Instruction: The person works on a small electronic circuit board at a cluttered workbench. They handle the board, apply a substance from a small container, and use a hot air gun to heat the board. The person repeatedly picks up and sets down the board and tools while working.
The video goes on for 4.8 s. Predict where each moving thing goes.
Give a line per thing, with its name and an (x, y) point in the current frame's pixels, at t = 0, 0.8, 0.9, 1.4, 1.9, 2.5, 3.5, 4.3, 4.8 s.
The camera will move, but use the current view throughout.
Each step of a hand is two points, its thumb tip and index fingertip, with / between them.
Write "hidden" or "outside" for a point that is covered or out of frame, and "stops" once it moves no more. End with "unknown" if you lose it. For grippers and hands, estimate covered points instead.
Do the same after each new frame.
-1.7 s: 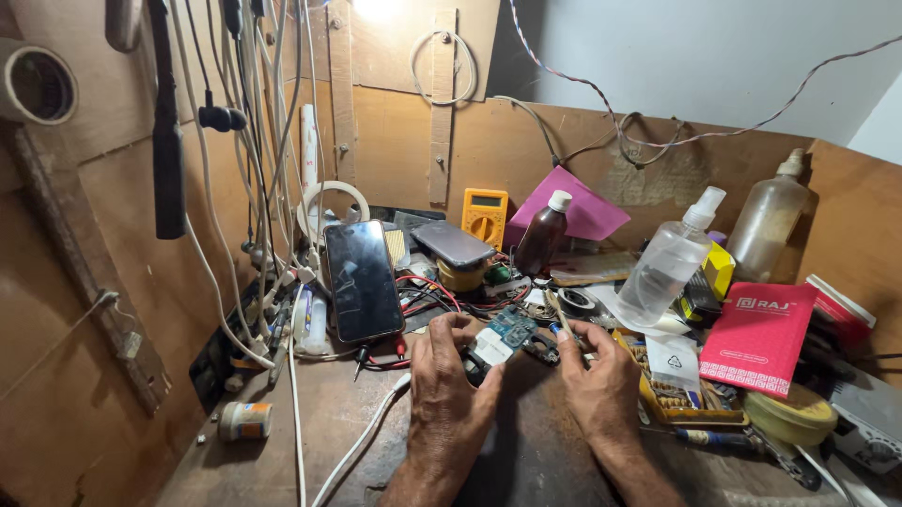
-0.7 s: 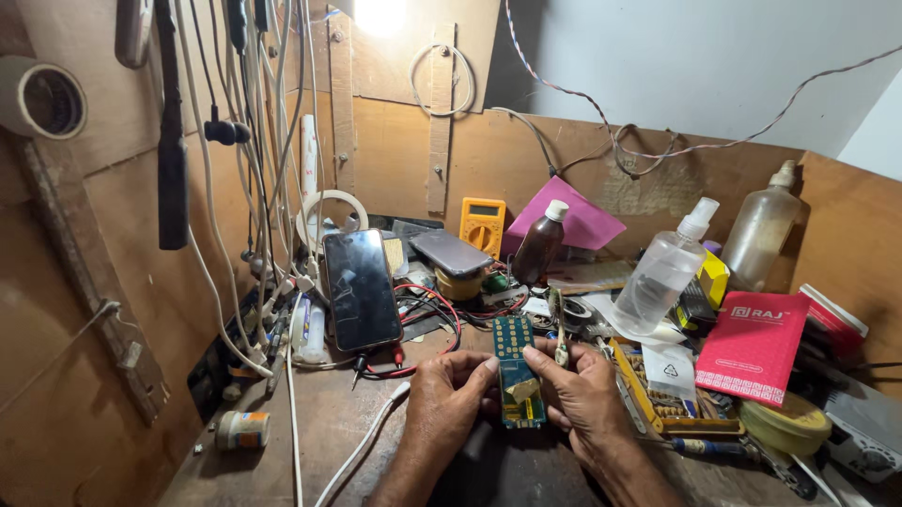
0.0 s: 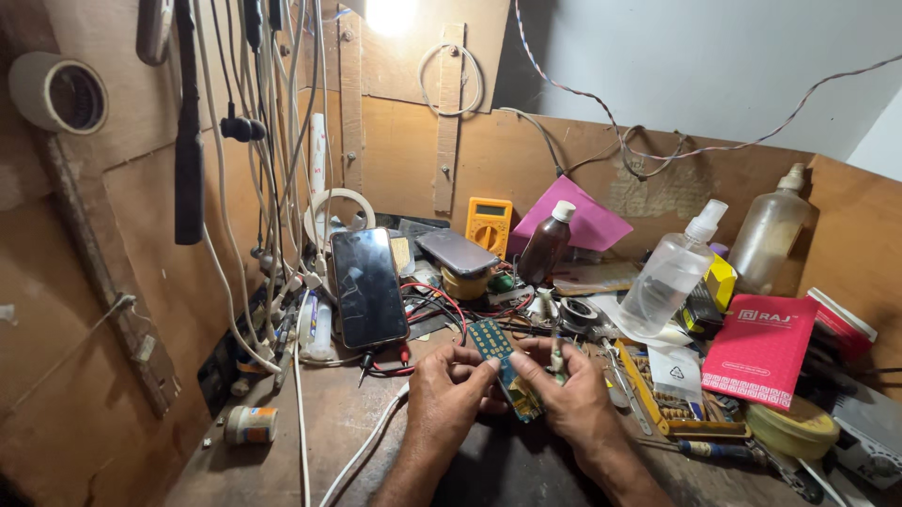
teal phone circuit board: (506, 369) (506, 354) (506, 354) (509, 350) (507, 348) (482, 340) (493, 346) (495, 370) (508, 372)
worn white and green toothbrush: (555, 349) (544, 354) (544, 353) (558, 351) (554, 352) (561, 350) (564, 342) (523, 348) (537, 343)
left hand: (494, 360)/(487, 362) (493, 359)/(458, 312) (496, 359)/(468, 312) (504, 360)/(475, 325) (500, 363)/(474, 323) (487, 356)/(452, 324) (469, 353)/(454, 333) (487, 339)/(509, 354) (495, 352)/(506, 353)
right hand: (514, 354)/(516, 342) (520, 382)/(523, 339) (522, 383)/(523, 339) (525, 371)/(540, 334) (525, 372)/(540, 342) (543, 361)/(555, 344) (535, 344)/(544, 346) (528, 351)/(512, 339) (536, 354)/(528, 344)

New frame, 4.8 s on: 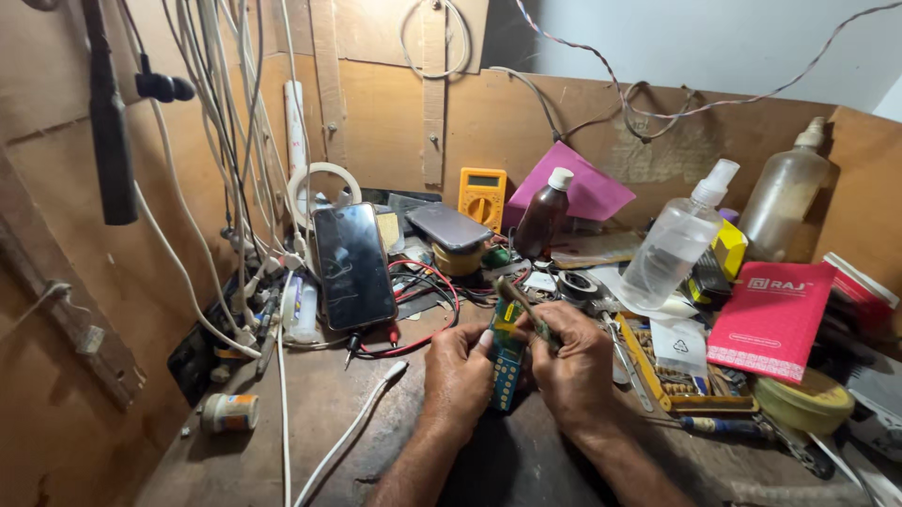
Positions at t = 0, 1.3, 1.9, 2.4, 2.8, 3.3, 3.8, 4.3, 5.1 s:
teal phone circuit board: (506, 352) (495, 339) (497, 337) (494, 337) (495, 339) (497, 336) (498, 340) (495, 333) (483, 337)
worn white and green toothbrush: (536, 321) (574, 303) (553, 306) (552, 308) (547, 306) (549, 309) (546, 308) (557, 315) (569, 313)
left hand: (492, 332)/(504, 332) (496, 326)/(496, 320) (498, 327)/(496, 312) (495, 316)/(493, 328) (491, 323)/(490, 328) (498, 317)/(495, 327) (496, 329)/(496, 322) (494, 310)/(494, 313) (461, 336)/(459, 327)
right hand: (535, 333)/(526, 323) (534, 308)/(536, 320) (510, 327)/(517, 330) (508, 326)/(510, 325) (500, 318)/(509, 325) (507, 329)/(509, 333) (501, 315)/(517, 330) (502, 326)/(508, 323) (531, 325)/(530, 318)

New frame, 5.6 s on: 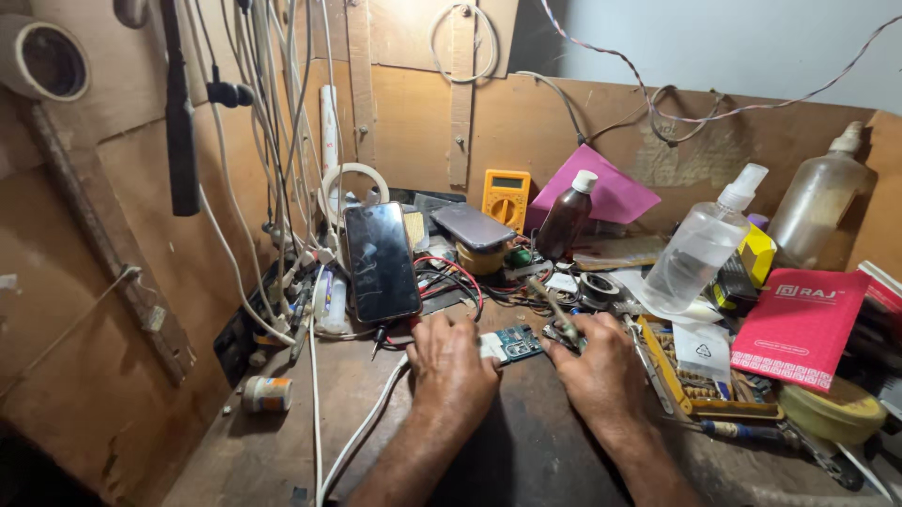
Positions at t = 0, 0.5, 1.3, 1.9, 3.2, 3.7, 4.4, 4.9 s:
worn white and green toothbrush: (562, 318) (586, 314) (663, 313) hidden (639, 355) stops
blue-handled screwdriver: (729, 430) (729, 430) (729, 430) (729, 430) (729, 430) (729, 430) (729, 430) (704, 424)
left hand: (493, 358)/(474, 337) (489, 363)/(476, 337) (490, 366)/(475, 331) (530, 380)/(500, 336) (283, 409)/(296, 385) (292, 394)/(308, 368) (477, 385)/(480, 347) (479, 372)/(477, 346)
right hand: (545, 342)/(568, 323) (589, 335)/(594, 310) (650, 313)/(646, 288) (586, 338)/(584, 319) (528, 350)/(526, 322) (527, 353)/(529, 330) (557, 354)/(555, 339) (697, 434)/(703, 407)

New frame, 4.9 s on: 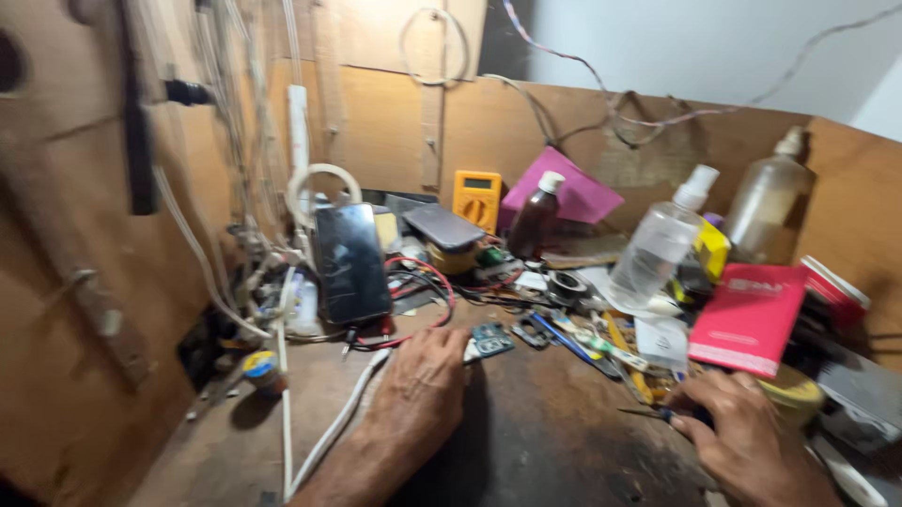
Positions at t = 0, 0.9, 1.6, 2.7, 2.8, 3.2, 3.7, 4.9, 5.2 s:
blue-handled screwdriver: (682, 417) (526, 341) (538, 339) (544, 343) (541, 343) (540, 345) (543, 341) (551, 335) (557, 324)
round yellow flux container: (452, 258) (452, 258) (452, 258) hidden hidden hidden hidden (507, 331) (504, 341)
flat grey power bank: (444, 227) (444, 227) (444, 227) (478, 241) (479, 240) (477, 245) (475, 252) (467, 261) (467, 261)
left hand: (465, 373)/(462, 347) (451, 349)/(459, 321) (473, 277)/(445, 250) (492, 261)/(442, 229) (497, 258)/(443, 229) (499, 255)/(429, 222) (459, 288)/(434, 249) (507, 350)/(498, 293) (511, 357)/(505, 298)
right hand: (676, 426)/(680, 400) (521, 338)/(523, 328) (511, 342)/(526, 332) (521, 341)/(533, 336) (520, 340)/(531, 335) (521, 340)/(533, 336) (522, 340)/(534, 334) (496, 357)/(517, 311) (510, 358)/(522, 329)

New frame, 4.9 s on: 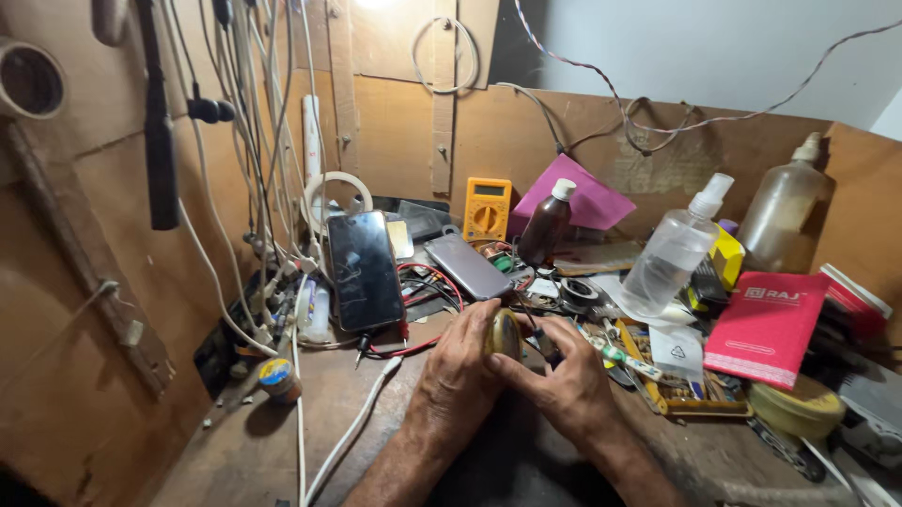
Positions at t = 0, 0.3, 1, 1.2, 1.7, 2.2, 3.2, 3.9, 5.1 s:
blue-handled screwdriver: (543, 342) (551, 332) (547, 343) (539, 348) (557, 334) (560, 373) (552, 377) (550, 382) (536, 382)
round yellow flux container: (502, 338) (500, 348) (486, 336) (488, 336) (449, 321) (458, 324) stops
yellow flux lid with blue label: (513, 337) (514, 344) (546, 357) (555, 361) (579, 370) (575, 354) stops
left hand: (503, 357)/(494, 300) (506, 365)/(500, 305) (518, 375)/(480, 295) (516, 371)/(478, 294) (495, 332)/(428, 298) (498, 330)/(437, 303) (500, 332)/(440, 304) stops
right hand: (491, 364)/(513, 318) (506, 365)/(519, 336) (553, 358)/(547, 326) (523, 354)/(519, 336) (572, 342)/(568, 331) (549, 372)/(552, 361) (533, 375)/(535, 361) (532, 378)/(537, 367) (523, 381)/(525, 366)

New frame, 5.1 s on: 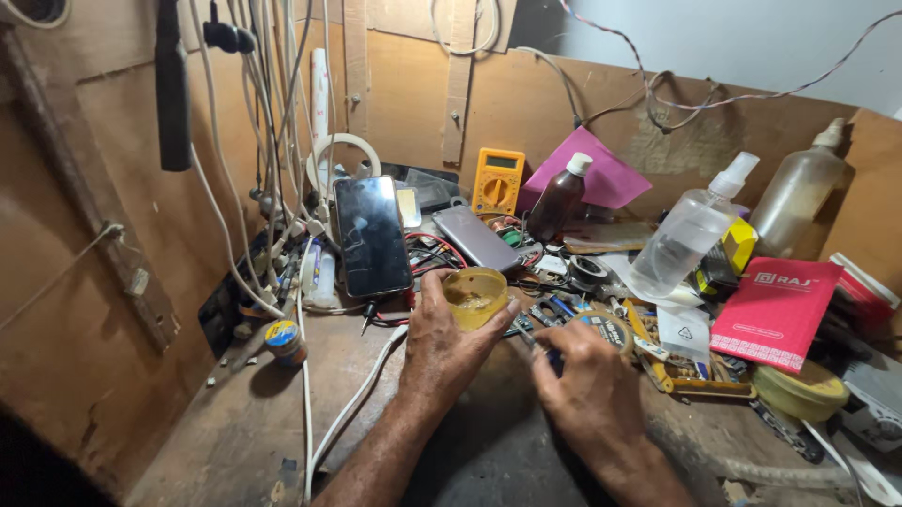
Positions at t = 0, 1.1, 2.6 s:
blue-handled screwdriver: (550, 355) (565, 308) (606, 295)
round yellow flux container: (474, 297) (494, 306) (466, 275)
yellow flux lid with blue label: (603, 331) (593, 335) (468, 252)
left hand: (518, 308)/(455, 273) (524, 340)/(485, 272) (507, 280)/(432, 239)
right hand: (537, 353)/(539, 339) (572, 366)/(604, 312) (593, 292)/(611, 267)

